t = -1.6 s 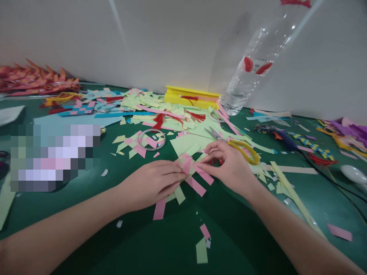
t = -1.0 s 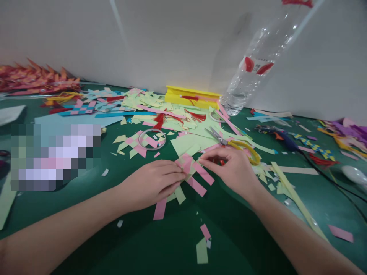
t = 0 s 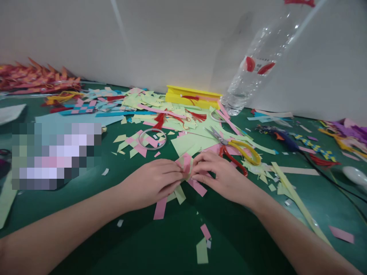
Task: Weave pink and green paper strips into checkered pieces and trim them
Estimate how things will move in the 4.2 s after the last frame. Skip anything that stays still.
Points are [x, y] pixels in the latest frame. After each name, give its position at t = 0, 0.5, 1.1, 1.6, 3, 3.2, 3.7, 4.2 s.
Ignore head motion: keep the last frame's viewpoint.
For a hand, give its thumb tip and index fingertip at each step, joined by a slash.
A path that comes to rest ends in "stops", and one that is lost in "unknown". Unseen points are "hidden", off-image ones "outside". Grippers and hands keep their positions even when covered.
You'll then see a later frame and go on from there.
left hand: [182, 182]/[189, 180] [181, 181]/[188, 179] [181, 182]/[187, 181] [178, 183]/[186, 183] [179, 186]/[180, 192] [179, 185]/[182, 191] [177, 185]/[187, 188] [177, 185]/[185, 190]

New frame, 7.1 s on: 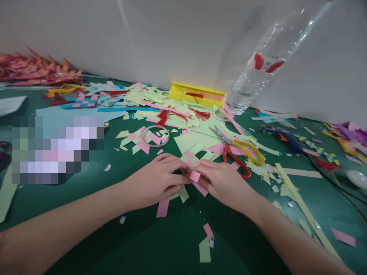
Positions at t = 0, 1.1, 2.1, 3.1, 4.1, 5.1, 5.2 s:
right hand: [195, 176]/[193, 179] [197, 177]/[195, 181] [202, 179]/[199, 182] [194, 179]/[196, 181] [192, 177]/[192, 179] [194, 173]/[193, 179] [194, 172]/[193, 178]

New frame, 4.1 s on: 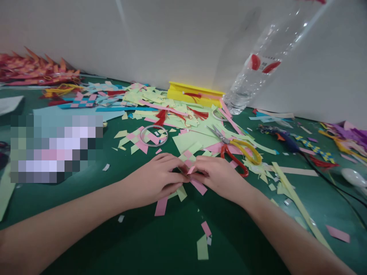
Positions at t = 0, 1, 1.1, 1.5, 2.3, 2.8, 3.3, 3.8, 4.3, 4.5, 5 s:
right hand: [190, 176]/[190, 178] [193, 172]/[191, 178] [192, 171]/[191, 177] [190, 174]/[197, 182] [188, 176]/[198, 184] [189, 177]/[193, 182] [192, 176]/[197, 182] [193, 171]/[190, 178] [192, 175]/[192, 182] [194, 174]/[194, 183] [196, 174]/[193, 180]

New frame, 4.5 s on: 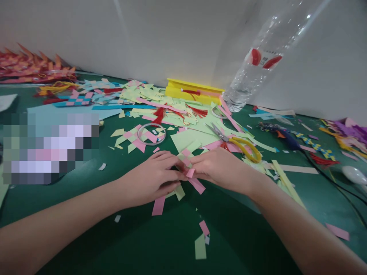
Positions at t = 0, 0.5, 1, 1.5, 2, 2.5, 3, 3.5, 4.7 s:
right hand: [192, 173]/[192, 182] [194, 173]/[191, 179] [194, 173]/[192, 179] [194, 174]/[197, 181] [191, 177]/[190, 179] [191, 176]/[191, 178] [192, 174]/[191, 177] [190, 175]/[191, 179] [192, 169]/[190, 175]

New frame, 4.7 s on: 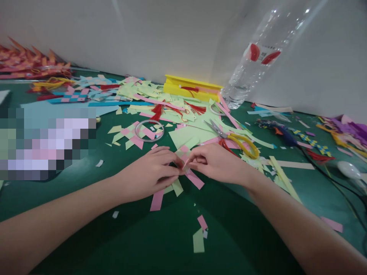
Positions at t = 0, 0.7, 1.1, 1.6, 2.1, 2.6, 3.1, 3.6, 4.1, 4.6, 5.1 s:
right hand: [190, 166]/[188, 171] [189, 171]/[183, 172] [188, 170]/[184, 174] [188, 170]/[187, 174] [192, 173]/[188, 176] [190, 169]/[185, 171] [191, 166]/[193, 169] [189, 168]/[192, 169] [188, 170]/[189, 172] [190, 171]/[187, 171] [190, 168]/[193, 170]

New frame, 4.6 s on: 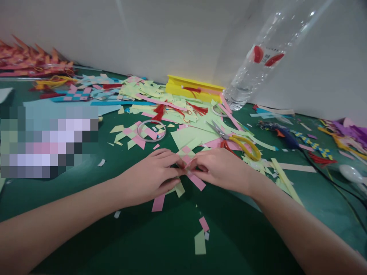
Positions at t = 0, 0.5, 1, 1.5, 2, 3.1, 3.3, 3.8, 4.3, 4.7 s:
right hand: [193, 172]/[189, 172] [193, 169]/[195, 171] [196, 166]/[191, 165] [194, 168]/[195, 171] [194, 170]/[196, 173] [193, 174]/[191, 175] [193, 174]/[191, 176] [194, 175]/[198, 179] [192, 175]/[189, 174] [194, 177]/[192, 178]

